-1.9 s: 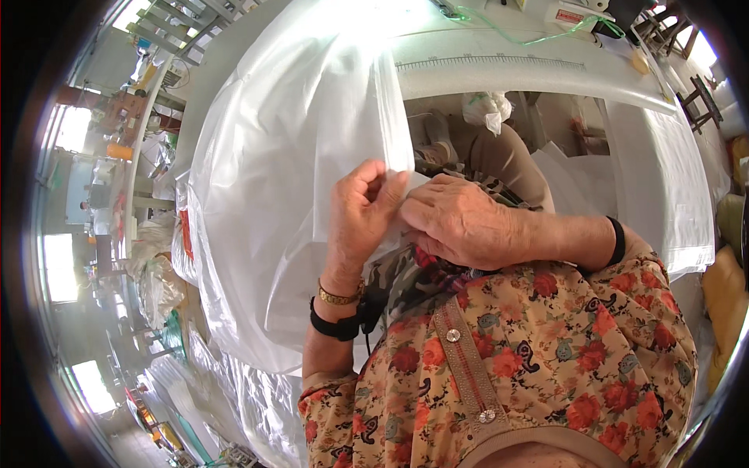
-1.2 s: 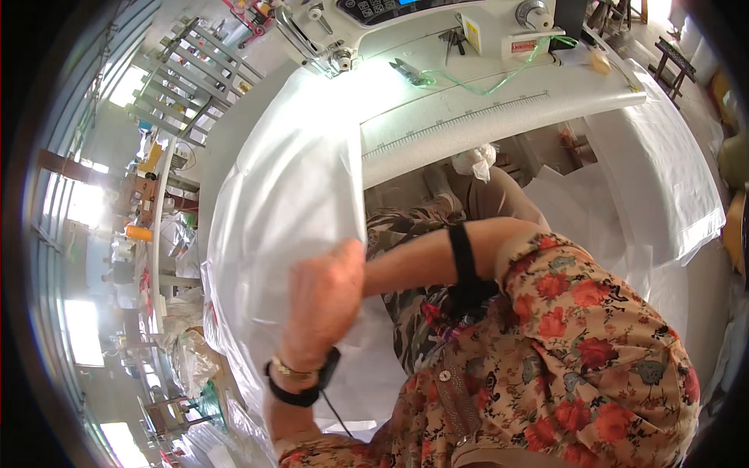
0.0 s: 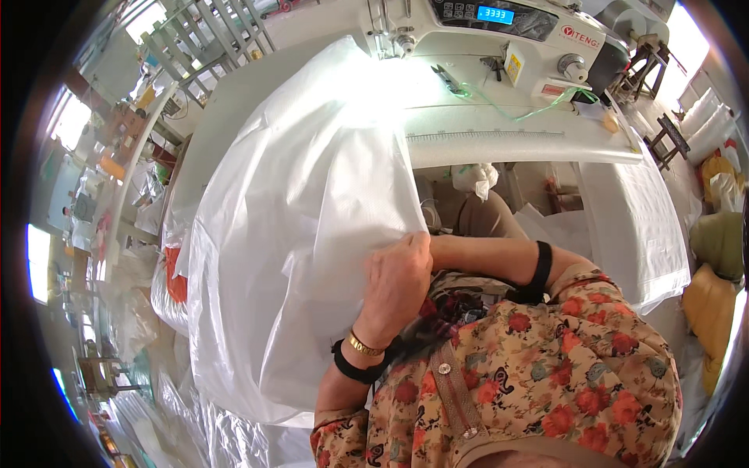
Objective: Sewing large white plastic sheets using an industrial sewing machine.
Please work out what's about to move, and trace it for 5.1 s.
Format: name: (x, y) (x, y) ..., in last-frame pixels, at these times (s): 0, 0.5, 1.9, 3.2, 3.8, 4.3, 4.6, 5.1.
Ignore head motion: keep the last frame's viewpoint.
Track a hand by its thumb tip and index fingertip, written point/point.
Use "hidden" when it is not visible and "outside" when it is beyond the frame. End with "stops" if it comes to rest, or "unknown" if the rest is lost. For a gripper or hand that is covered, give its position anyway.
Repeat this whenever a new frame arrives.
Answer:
large white plastic sheet: (300, 228) (307, 221) (323, 172) (295, 227) (292, 212) (298, 221) (294, 221) (320, 224)
left hand: (428, 247)/(421, 251) (432, 242)/(426, 248) (428, 228)/(422, 232) (434, 190)/(427, 188) (420, 157)/(412, 149) (409, 252)/(391, 235) (367, 270)/(361, 268) (385, 328)/(384, 326)
right hand: (378, 260)/(375, 256) (398, 117)/(414, 121) (385, 128)/(384, 121) (403, 121)/(405, 120) (391, 105)/(389, 107) (437, 170)/(442, 153) (427, 207)/(428, 192) (453, 240)/(439, 241)

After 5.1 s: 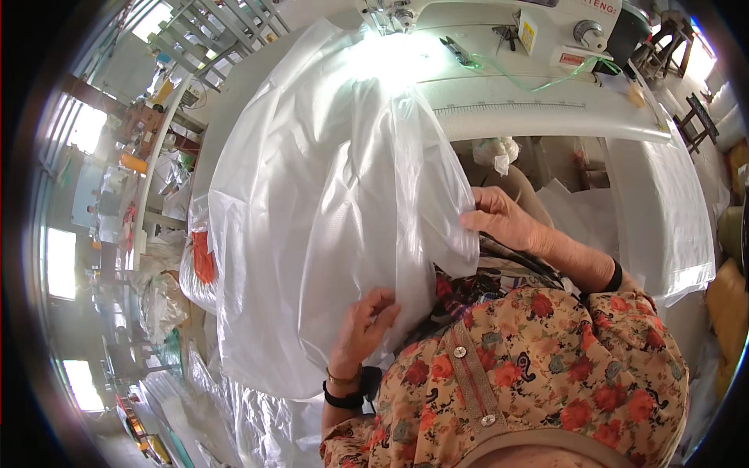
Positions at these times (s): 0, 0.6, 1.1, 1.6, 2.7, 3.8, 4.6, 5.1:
large white plastic sheet: (328, 205) (318, 217) (319, 211) (312, 218) (310, 218) (305, 220) (305, 221) (310, 210)
left hand: (394, 307)/(395, 304) (414, 206)/(403, 217) (403, 200)/(399, 208) (416, 159)/(390, 160) (408, 147)/(404, 160) (423, 149)/(419, 160) (439, 147)/(430, 153) (426, 149)/(430, 155)
right hand: (461, 219)/(447, 220) (467, 194)/(480, 167) (426, 237)/(429, 247) (435, 230)/(442, 223) (465, 160)/(478, 173) (468, 164)/(493, 159) (483, 170)/(503, 167) (441, 212)/(450, 199)

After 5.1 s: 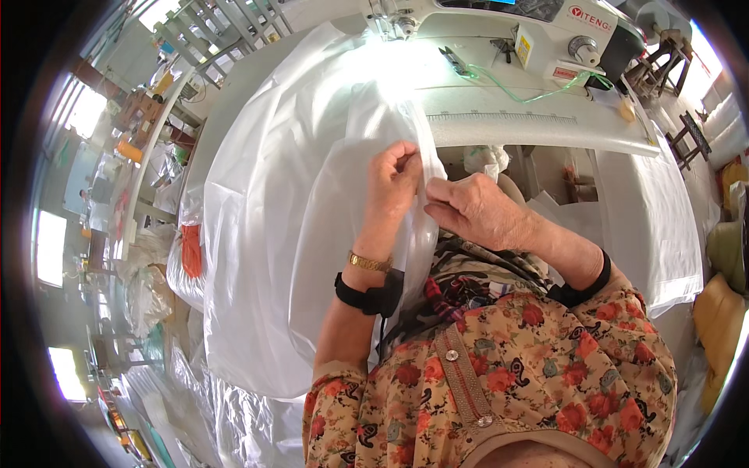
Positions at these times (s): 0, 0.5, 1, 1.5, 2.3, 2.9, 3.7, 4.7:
large white plastic sheet: (304, 205) (305, 197) (301, 189) (302, 201) (300, 204) (296, 206) (298, 193) (295, 191)
left hand: (419, 153)/(423, 159) (391, 152)/(386, 160) (405, 183)/(394, 185) (419, 179)/(412, 183) (433, 200)/(431, 198) (421, 158)/(416, 154) (407, 154)/(406, 142) (426, 240)/(422, 223)
right hand: (431, 213)/(440, 200) (418, 190)/(422, 177) (382, 261)/(382, 254) (402, 83)/(414, 85) (419, 121)/(418, 119) (412, 95)/(410, 92) (403, 109)/(404, 109) (413, 106)/(413, 105)

